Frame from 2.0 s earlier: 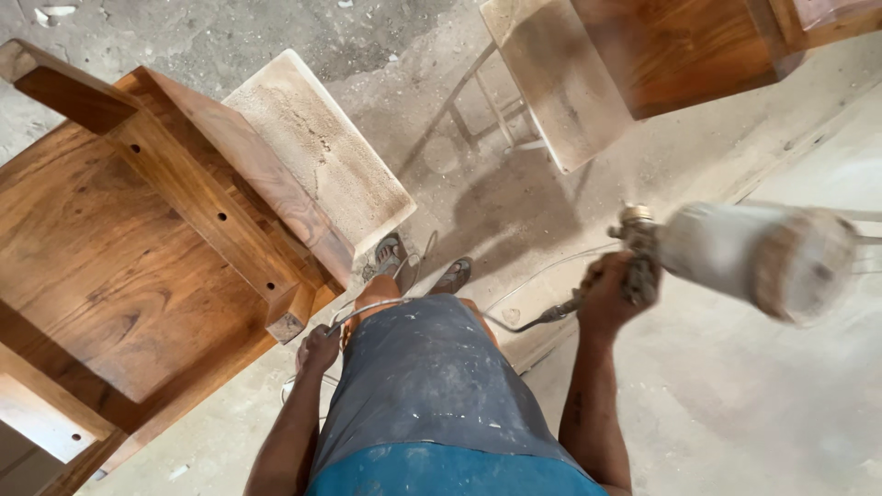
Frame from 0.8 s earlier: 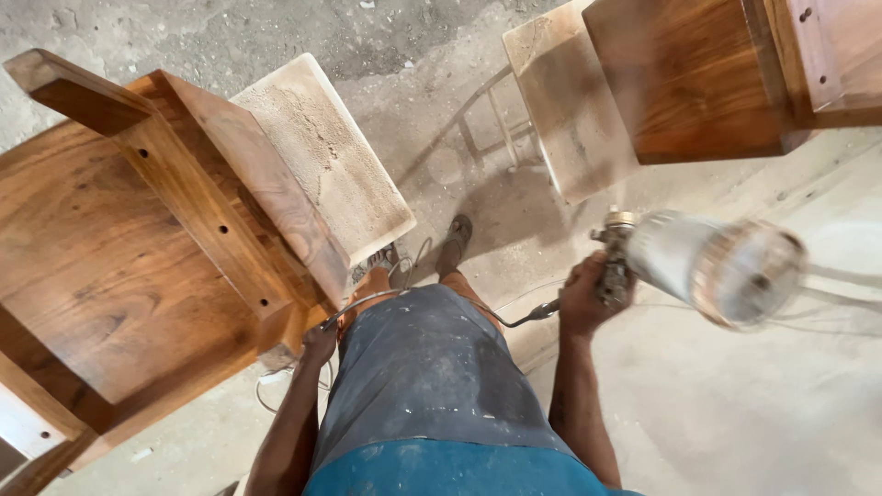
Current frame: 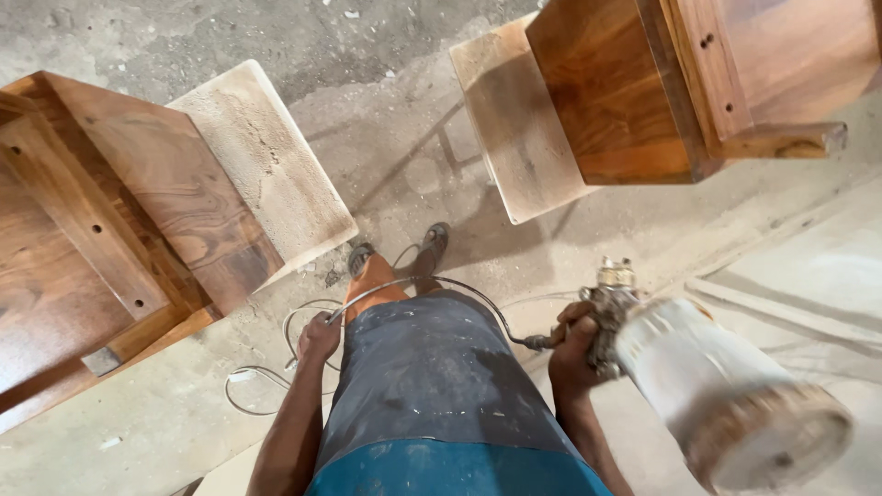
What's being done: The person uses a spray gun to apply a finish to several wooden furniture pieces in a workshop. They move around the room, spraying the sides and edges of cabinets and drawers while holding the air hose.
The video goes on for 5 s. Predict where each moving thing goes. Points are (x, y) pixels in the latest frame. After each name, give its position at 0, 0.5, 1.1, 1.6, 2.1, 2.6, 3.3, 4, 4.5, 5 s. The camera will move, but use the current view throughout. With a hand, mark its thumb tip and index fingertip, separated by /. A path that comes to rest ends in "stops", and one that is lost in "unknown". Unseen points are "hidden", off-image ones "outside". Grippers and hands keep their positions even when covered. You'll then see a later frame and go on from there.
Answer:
spray gun with white paint cup: (668, 355) (621, 342) (623, 454) outside (655, 483) (611, 301) (582, 177) (505, 190) (565, 180) (600, 152)
thin white air hose: (372, 291) (363, 309) (373, 317) (378, 316) (346, 321) (325, 364) (416, 366) (432, 379) (424, 375) (430, 358)
left hand: (345, 306)/(333, 309) (342, 315)/(331, 317) (346, 322)/(334, 322) (352, 320)/(341, 315) (335, 323)/(323, 324) (310, 365)/(307, 373) (409, 374)/(406, 379) (422, 400)/(425, 405) (418, 399)/(418, 402) (423, 382)/(425, 386)
right hand: (587, 311)/(568, 319) (563, 327)/(552, 334) (567, 408)/(561, 406) (605, 468)/(617, 459) (581, 460)/(618, 422) (576, 336)/(555, 294) (568, 236)/(546, 223) (503, 241)/(490, 222) (546, 240)/(523, 230) (594, 224)/(543, 208)

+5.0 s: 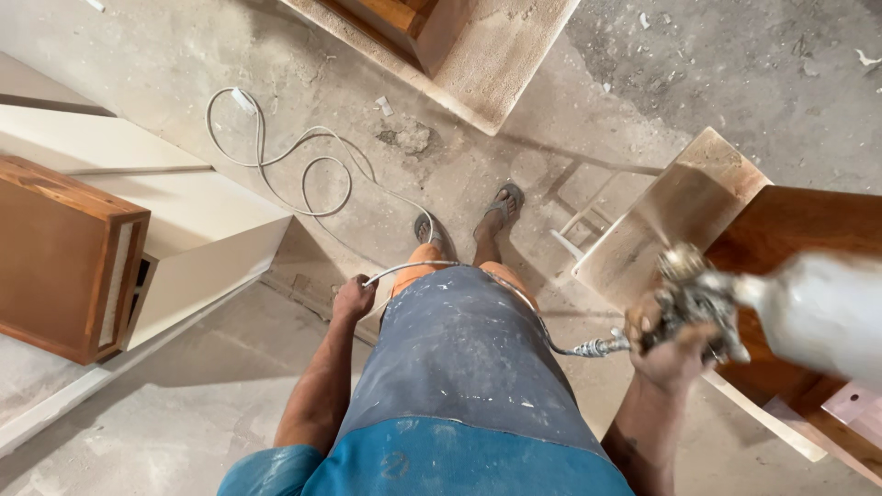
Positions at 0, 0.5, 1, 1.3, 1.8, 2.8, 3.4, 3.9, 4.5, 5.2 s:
spray gun with white paint cup: (772, 306) (686, 188) (770, 226) (730, 168) (793, 189) (763, 104) (796, 122) outside outside outside
thin white air hose: (402, 266) (405, 260) (412, 251) (416, 251) (420, 242) (436, 230) (435, 202) (443, 182) (462, 171) (717, 52)
left hand: (381, 272)/(373, 275) (385, 266)/(377, 268) (389, 260)/(383, 265) (395, 257)/(387, 259) (401, 247)/(394, 254) (419, 234)/(409, 241) (417, 204)/(407, 218) (421, 184)/(412, 201) (435, 180)/(427, 198) (533, 124)/(528, 144)
right hand: (700, 335)/(668, 287) (639, 215)/(628, 210) (691, 249)/(680, 224) (671, 196)/(664, 188) (703, 201)/(696, 189) (696, 146)/(688, 136) (728, 146)/(718, 135) (838, 169)/(827, 129) (726, 28)/(718, 27) outside

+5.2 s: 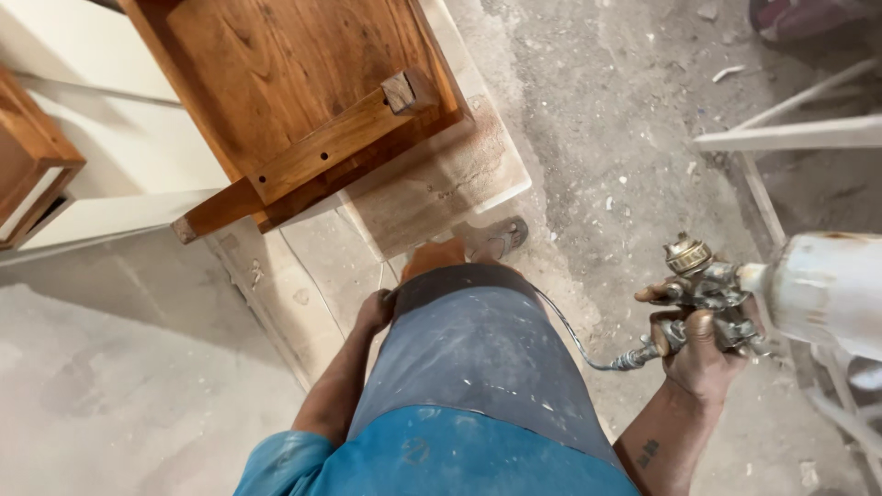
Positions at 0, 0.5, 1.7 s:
spray gun with white paint cup: (779, 292) (841, 195) outside
thin white air hose: (558, 314) (574, 228) (656, 316)
left hand: (404, 284)/(400, 292) (466, 252)/(460, 261) (659, 343)/(644, 340)
right hand: (699, 313)/(710, 279) (727, 222)/(742, 201) outside

